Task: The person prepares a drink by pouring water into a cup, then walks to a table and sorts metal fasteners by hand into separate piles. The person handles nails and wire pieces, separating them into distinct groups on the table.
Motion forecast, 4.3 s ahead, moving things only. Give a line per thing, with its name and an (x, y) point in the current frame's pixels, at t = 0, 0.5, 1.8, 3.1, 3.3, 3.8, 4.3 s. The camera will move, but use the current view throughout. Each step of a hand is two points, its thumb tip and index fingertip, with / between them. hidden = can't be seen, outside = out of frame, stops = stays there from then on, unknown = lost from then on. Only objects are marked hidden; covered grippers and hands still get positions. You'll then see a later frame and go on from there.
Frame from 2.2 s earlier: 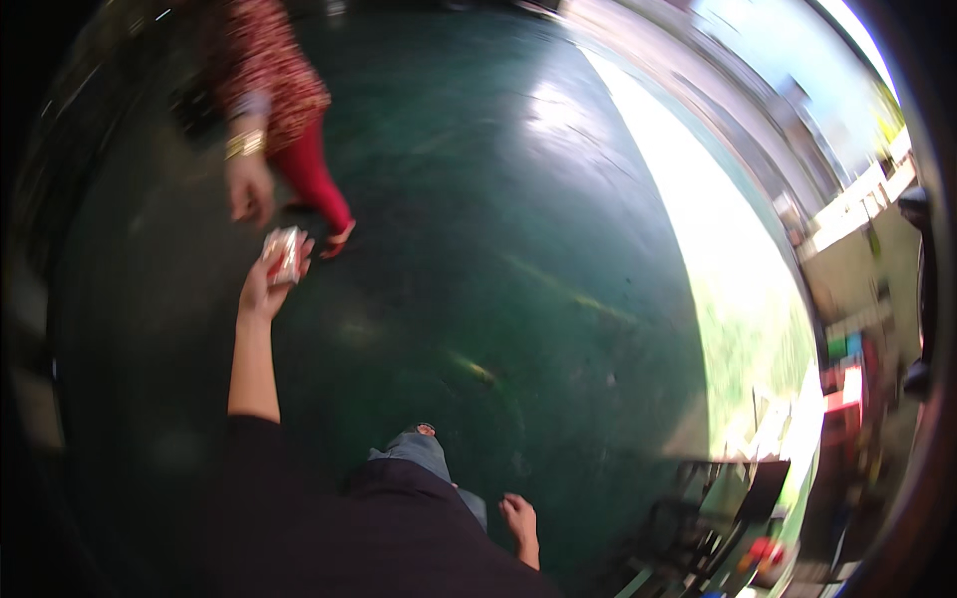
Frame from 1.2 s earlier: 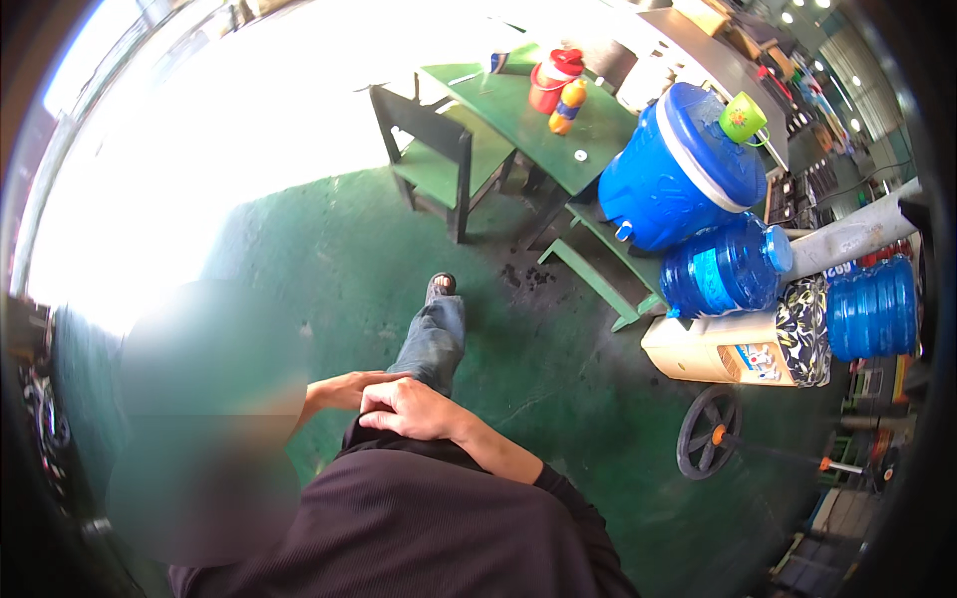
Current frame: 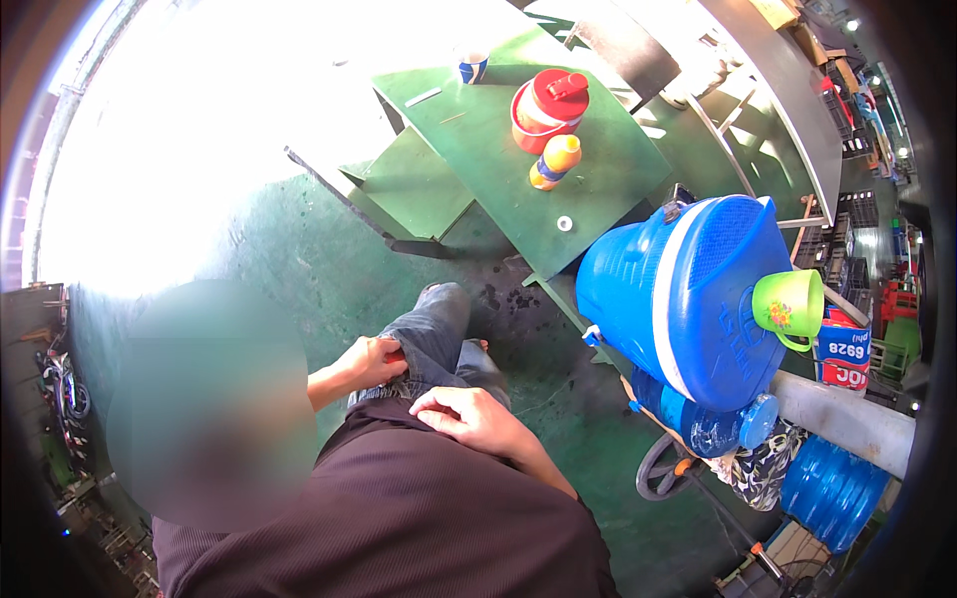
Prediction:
orange drink bottle: (555, 161) (555, 161) (607, 168) (603, 144) stops
red jug lid: (561, 93) (561, 93) (561, 93) (546, 93) (479, 178) (527, 150) (522, 158)
green plastic mug: (788, 303) (788, 303) (788, 303) (788, 303) (788, 303) (788, 303) (809, 288)
left hand: (404, 367)/(391, 364) (426, 294)/(429, 292) (611, 167)/(618, 113) (601, 191)/(596, 160) (585, 202)/(579, 150) (541, 220)/(546, 192) (694, 352)/(746, 344)
right hand: (425, 417)/(420, 409) (573, 164)/(575, 153) (644, 144)/(707, 127) (543, 73)/(556, 36) (486, 143)/(486, 112) (541, 146)/(556, 108) (808, 327)/(809, 320)

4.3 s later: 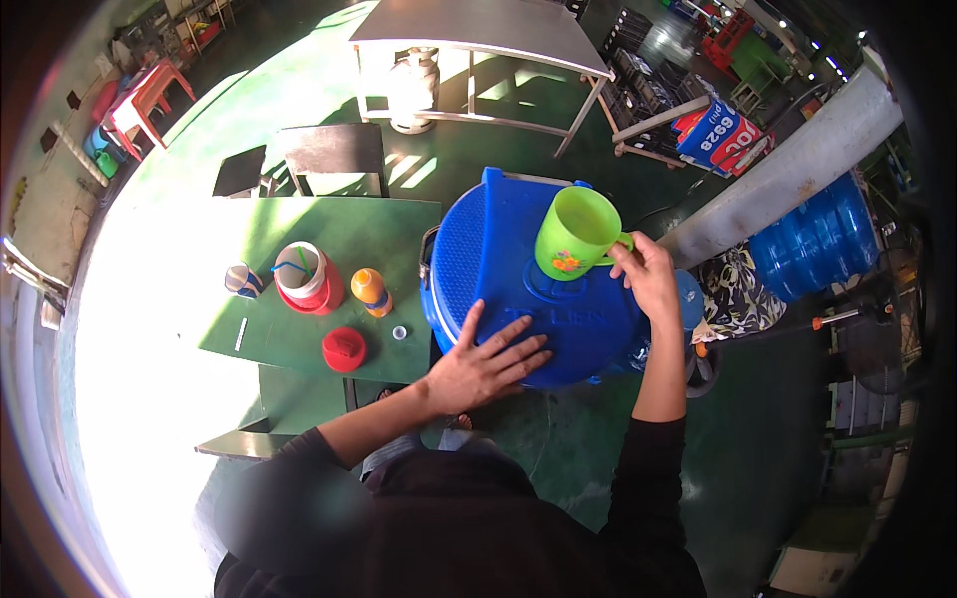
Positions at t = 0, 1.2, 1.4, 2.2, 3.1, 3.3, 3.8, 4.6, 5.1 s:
green plastic mug: (577, 233) hidden hidden (474, 305) (500, 305) (521, 285) (352, 219) (327, 229) (311, 236)
blue cooler lid: (538, 281) (600, 155) (599, 154) (596, 168) (591, 152) (588, 140) (588, 147) (598, 176) (596, 176)
left hand: (520, 387)/(548, 349) (613, 139)/(592, 88) (616, 142)/(597, 88) (621, 177)/(608, 127) (620, 145)/(606, 101) (618, 114)/(604, 77) (639, 125)/(619, 87) (657, 199)/(656, 145) (657, 196)/(654, 140)
right hand: (610, 254)/(610, 243) (490, 312)/(490, 309) (475, 320)/(476, 319) (476, 312)/(479, 310) (532, 303)/(529, 314) (558, 286)/(557, 302) (394, 208)/(402, 228) (322, 245)/(333, 241) (315, 267)/(319, 261)

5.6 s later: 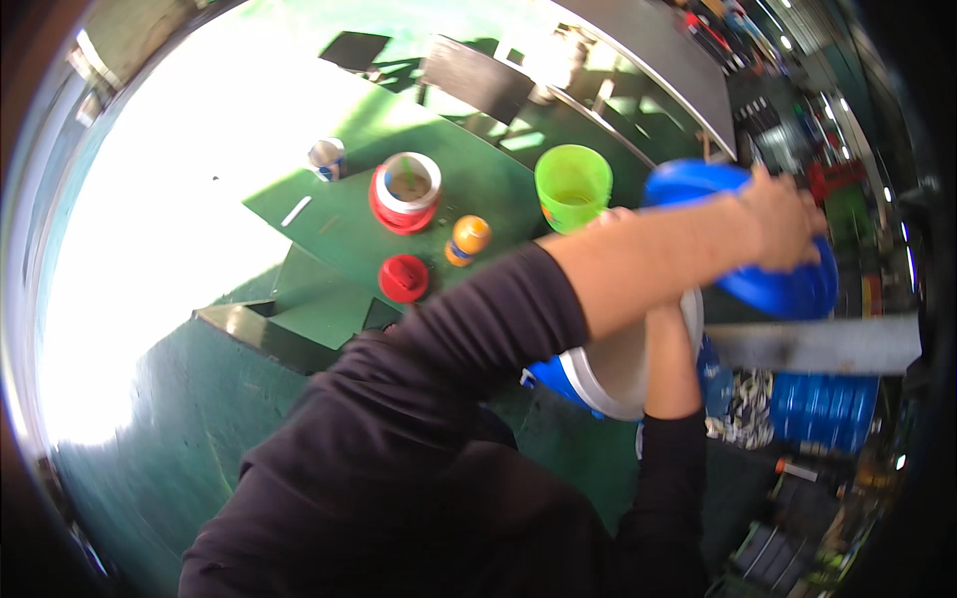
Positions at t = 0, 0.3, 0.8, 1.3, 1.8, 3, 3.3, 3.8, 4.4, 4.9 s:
green plastic mug: (573, 187) (629, 328) (571, 304) (568, 302) (607, 304) (438, 136) (466, 166) (484, 308) (499, 241) (500, 219)
blue cooler lid: (743, 239) (750, 241) (749, 249) (745, 253) (744, 247) (726, 251) (722, 246) (642, 285) stops
green straw: (408, 173) (408, 173) (408, 173) (408, 173) (408, 173) (408, 173) (408, 173) (408, 173) (408, 173) (423, 152)
left hand: (812, 263)/(814, 225) (816, 255)/(819, 219) (806, 274)/(814, 233) (800, 287)/(809, 245) (799, 278)/(806, 242) (771, 308)/(793, 267) (754, 299)/(781, 265) (676, 403)/(704, 370) (443, 242)/(443, 216) (389, 199)/(381, 193)
right hand: (612, 213)/(599, 227) (621, 307)/(625, 318) (565, 282)/(564, 281) (551, 288)/(555, 293) (623, 310)/(615, 320) (437, 165)/(440, 166) (487, 190)/(476, 195) (488, 335)/(478, 338) (489, 265)/(482, 264) (420, 280)/(436, 255)

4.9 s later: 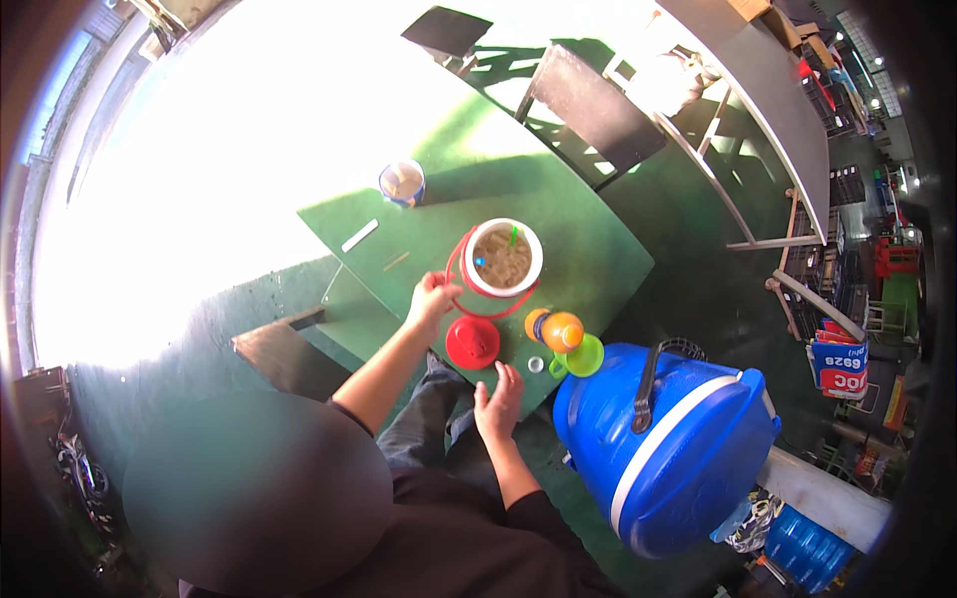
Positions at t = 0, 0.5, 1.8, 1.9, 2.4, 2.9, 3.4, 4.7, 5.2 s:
red insulated jug with handle: (498, 266) (490, 273) outside outside outside outside outside outside outside
red jug lid: (473, 341) (462, 355) (281, 554) (278, 562) outside outside outside hidden outside
green straw: (513, 236) (507, 246) outside outside outside outside outside outside outside
blue straw: (480, 262) (469, 273) outside outside outside outside outside outside outside
left hand: (461, 289)/(453, 270) (475, 304)/(458, 247) outside outside outside outside outside outside outside
right hand: (480, 383)/(503, 361) (456, 358)/(474, 329) (281, 561)/(284, 553) (273, 569)/(277, 560) outside outside outside outside outside

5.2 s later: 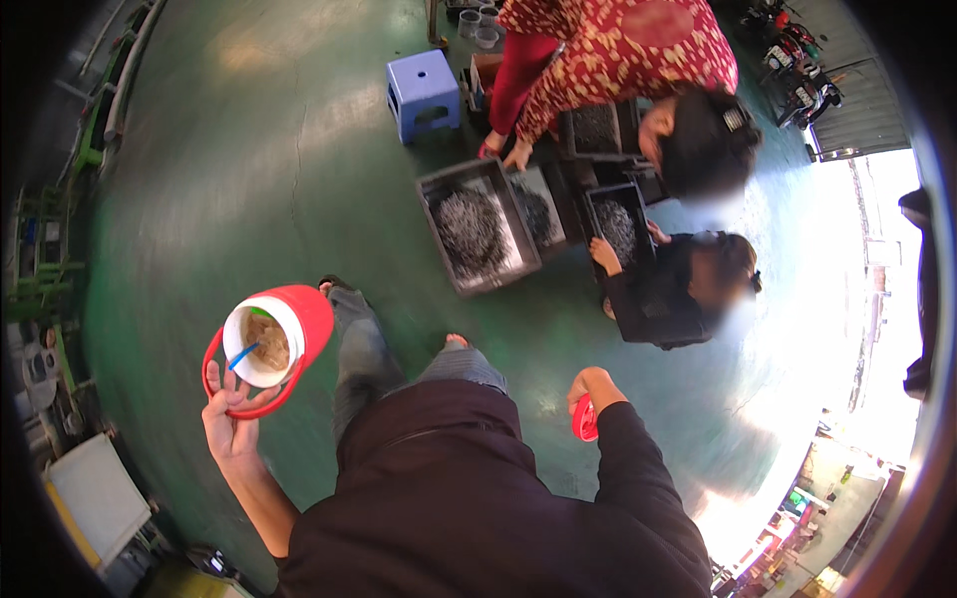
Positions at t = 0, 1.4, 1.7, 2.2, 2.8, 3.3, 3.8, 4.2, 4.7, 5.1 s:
red insulated jug with handle: (274, 339) outside outside outside outside hidden outside outside outside outside
red jug lid: (585, 419) outside outside outside outside outside outside outside outside outside
green straw: (260, 314) outside outside outside outside hidden outside outside outside outside
blue straw: (242, 356) outside outside outside outside hidden outside outside outside outside
left hand: (233, 398)/(212, 358) outside outside outside unknown
right hand: (575, 417)/(580, 418) outside outside outside outside unknown

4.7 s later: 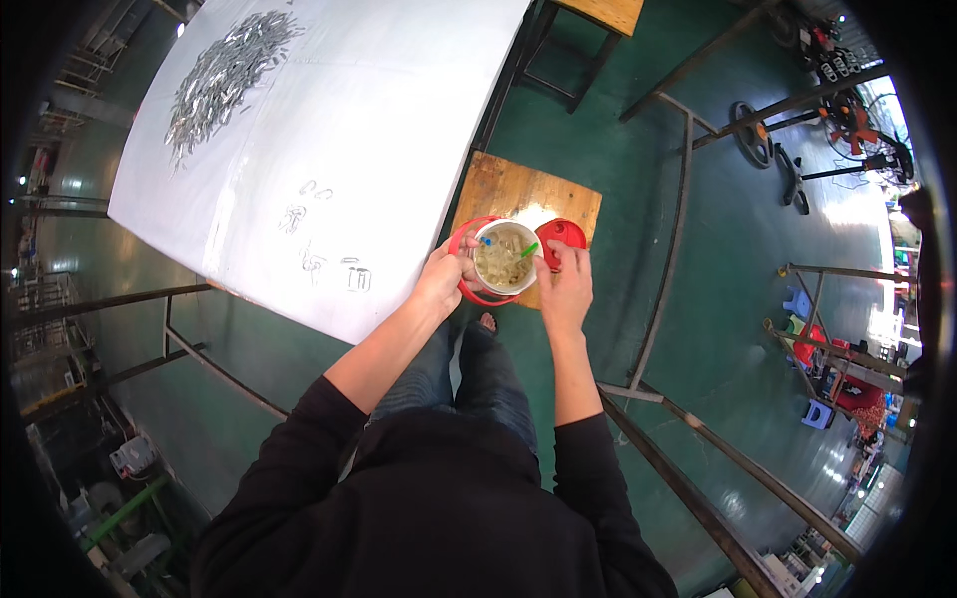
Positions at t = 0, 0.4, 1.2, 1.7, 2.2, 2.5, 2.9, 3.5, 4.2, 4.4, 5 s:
red insulated jug with handle: (498, 259) (501, 261) (501, 260) (504, 259) (504, 260) (502, 270) (520, 262) (508, 307) (574, 537) (591, 585) outside
green straw: (529, 250) (530, 246) (508, 242) (513, 246) (506, 263) (505, 266) (502, 273) (495, 293) (526, 519) (539, 574) outside
blue straw: (487, 242) (491, 241) (492, 243) (527, 237) (528, 247) (561, 254) (605, 252) (594, 298) outside outside outside
left hand: (471, 274)/(474, 243) (472, 274)/(478, 241) (477, 270)/(484, 240) (468, 266)/(475, 240) (478, 277)/(493, 231) (474, 290)/(501, 230) (466, 284)/(507, 208) (426, 335)/(492, 217) (371, 592)/(574, 383) outside/(589, 445) outside/(574, 499)
right hand: (541, 259)/(555, 248) (535, 251)/(545, 239) (522, 254)/(528, 246) (546, 247)/(551, 244) (520, 255)/(526, 252) (514, 262)/(511, 256) (525, 254)/(539, 250) (572, 334)/(568, 288) outside outside outside

